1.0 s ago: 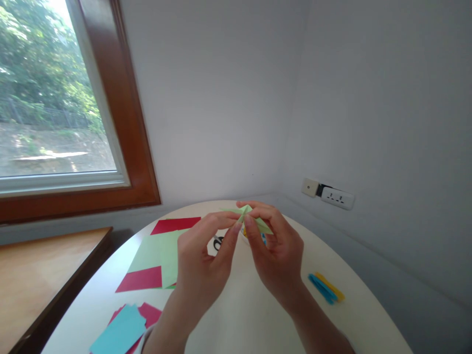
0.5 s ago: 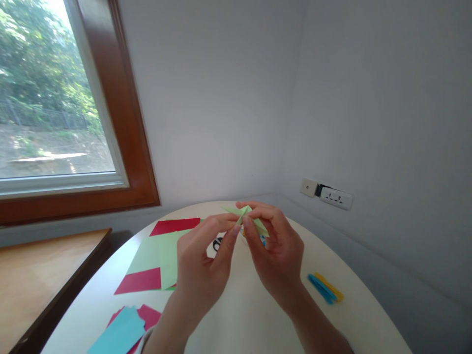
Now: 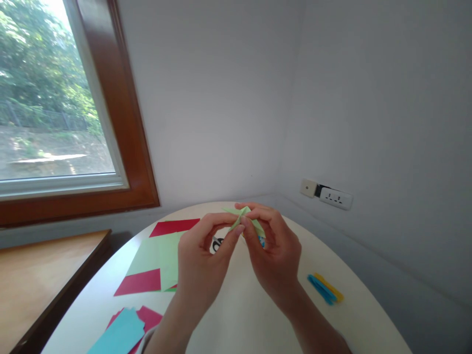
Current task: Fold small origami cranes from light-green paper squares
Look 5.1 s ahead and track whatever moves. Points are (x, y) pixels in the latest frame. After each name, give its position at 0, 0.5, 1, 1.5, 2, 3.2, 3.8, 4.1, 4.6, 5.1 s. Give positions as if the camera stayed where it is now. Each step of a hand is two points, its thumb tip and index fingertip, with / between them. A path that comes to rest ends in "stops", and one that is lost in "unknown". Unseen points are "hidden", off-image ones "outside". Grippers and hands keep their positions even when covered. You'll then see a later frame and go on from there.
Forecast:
light-green origami crane: (244, 214) (242, 216) (231, 211) (225, 214) (224, 219) (219, 230) (216, 235) (216, 234) (216, 231) (217, 230)
left hand: (239, 226)/(242, 222) (234, 222)/(238, 222) (224, 220)/(226, 222) (226, 222)/(223, 206) (222, 223)/(224, 224) (221, 225)/(221, 232) (225, 228)/(221, 233) (225, 228)/(221, 226) (224, 226)/(219, 222) (222, 223)/(217, 219)
right hand: (245, 221)/(242, 219) (242, 224)/(240, 223) (240, 222)/(238, 218) (243, 218)/(234, 221) (239, 222)/(232, 224) (234, 229)/(235, 232) (234, 232)/(236, 237) (234, 231)/(238, 234) (235, 226)/(241, 227) (237, 221)/(244, 220)

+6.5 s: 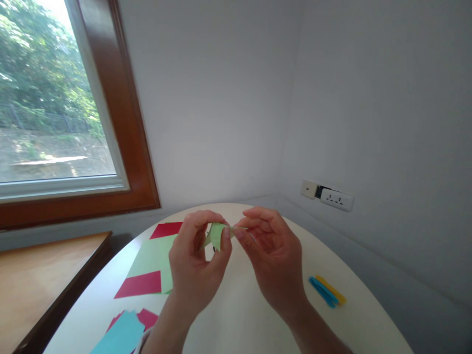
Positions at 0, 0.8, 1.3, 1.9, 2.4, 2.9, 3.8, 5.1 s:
light-green origami crane: (218, 234) (226, 226) (233, 215) (236, 215) (235, 216) (235, 215) (232, 213) (233, 221)
left hand: (227, 228)/(223, 224) (227, 225)/(226, 219) (226, 221)/(229, 223) (230, 224)/(230, 219) (229, 228)/(231, 220) (229, 230)/(231, 221) (218, 227)/(224, 222) (223, 232)/(224, 224)
right hand: (233, 226)/(243, 215) (237, 226)/(245, 217) (242, 222)/(245, 215) (245, 223)/(237, 225) (245, 227)/(231, 227) (245, 230)/(230, 229) (241, 225)/(253, 208) (240, 229)/(242, 222)

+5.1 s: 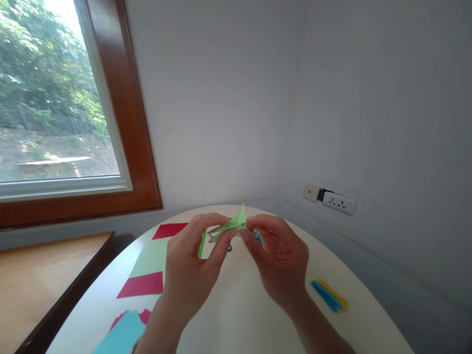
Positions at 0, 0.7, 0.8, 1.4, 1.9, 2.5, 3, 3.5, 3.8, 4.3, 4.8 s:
light-green origami crane: (237, 222) (236, 223) (236, 224) (238, 218) (243, 217) (244, 224) (244, 229) (244, 227) (243, 228) (243, 232) (244, 233)
left hand: (226, 233)/(228, 225) (226, 230)/(225, 228) (226, 229)/(226, 228) (225, 226)/(222, 218) (231, 230)/(241, 227) (234, 230)/(238, 224) (232, 225)/(236, 232) (235, 229)/(235, 231) (234, 230)/(234, 234) (235, 234)/(231, 236) (235, 233)/(231, 238)
right hand: (243, 230)/(246, 223) (242, 232)/(245, 224) (242, 232)/(244, 224) (246, 224)/(250, 217) (251, 219)/(252, 216) (239, 233)/(242, 224) (238, 238)/(241, 234) (242, 228)/(248, 234) stops

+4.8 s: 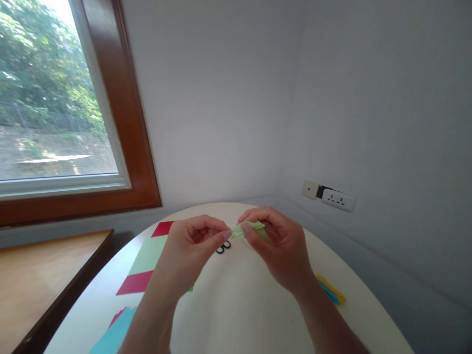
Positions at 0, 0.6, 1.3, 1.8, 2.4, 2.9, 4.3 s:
light-green origami crane: (243, 230) (244, 230) (242, 228) (242, 228) (241, 219) (244, 218) (240, 220)
left hand: (233, 230)/(230, 236) (233, 228)/(227, 234) (232, 225)/(222, 229) (234, 225)/(224, 223) (226, 222)/(225, 228) (226, 225)/(228, 229) (230, 227)/(231, 225)

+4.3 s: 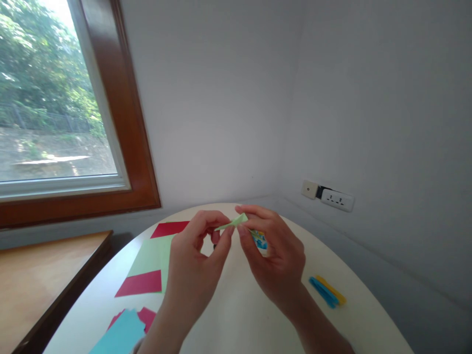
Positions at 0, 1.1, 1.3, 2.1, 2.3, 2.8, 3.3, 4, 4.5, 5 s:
light-green origami crane: (238, 221) (231, 218) (229, 220) (225, 221) (224, 221) (221, 223) (219, 224) (215, 233) stops
left hand: (227, 228)/(229, 226) (225, 225)/(226, 217) (229, 225)/(229, 216) (225, 223)/(229, 224) (225, 224)/(228, 224) (224, 225)/(226, 226) (224, 224)/(224, 218) (220, 231)/(230, 236) (219, 232)/(226, 238) (217, 234)/(222, 240)
right hand: (243, 227)/(237, 232) (244, 218)/(241, 224) (242, 221)/(236, 224) (238, 224)/(235, 228) (237, 223)/(236, 227) (237, 225)/(236, 231) (235, 227)/(235, 232) (231, 232)/(230, 240) (231, 230)/(230, 235) (236, 224)/(226, 224)

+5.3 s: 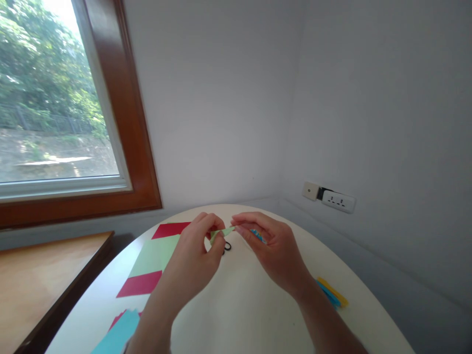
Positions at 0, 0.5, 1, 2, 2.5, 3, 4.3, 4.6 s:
light-green origami crane: (220, 233) (221, 234) (222, 234) (224, 234) (219, 223) (227, 252) (232, 276) (231, 275)
left hand: (219, 232)/(224, 239) (222, 233)/(227, 239) (221, 233)/(227, 238) (228, 234)/(232, 236) (221, 219)/(215, 222) (227, 247)/(221, 248) (235, 274)/(230, 270) (234, 273)/(231, 273)
right hand: (238, 225)/(230, 222) (239, 223)/(235, 220) (239, 224)/(234, 222) (236, 229)/(229, 225) (242, 233)/(238, 232) (239, 263)/(238, 254) (235, 271)/(233, 274) (235, 270)/(233, 274)

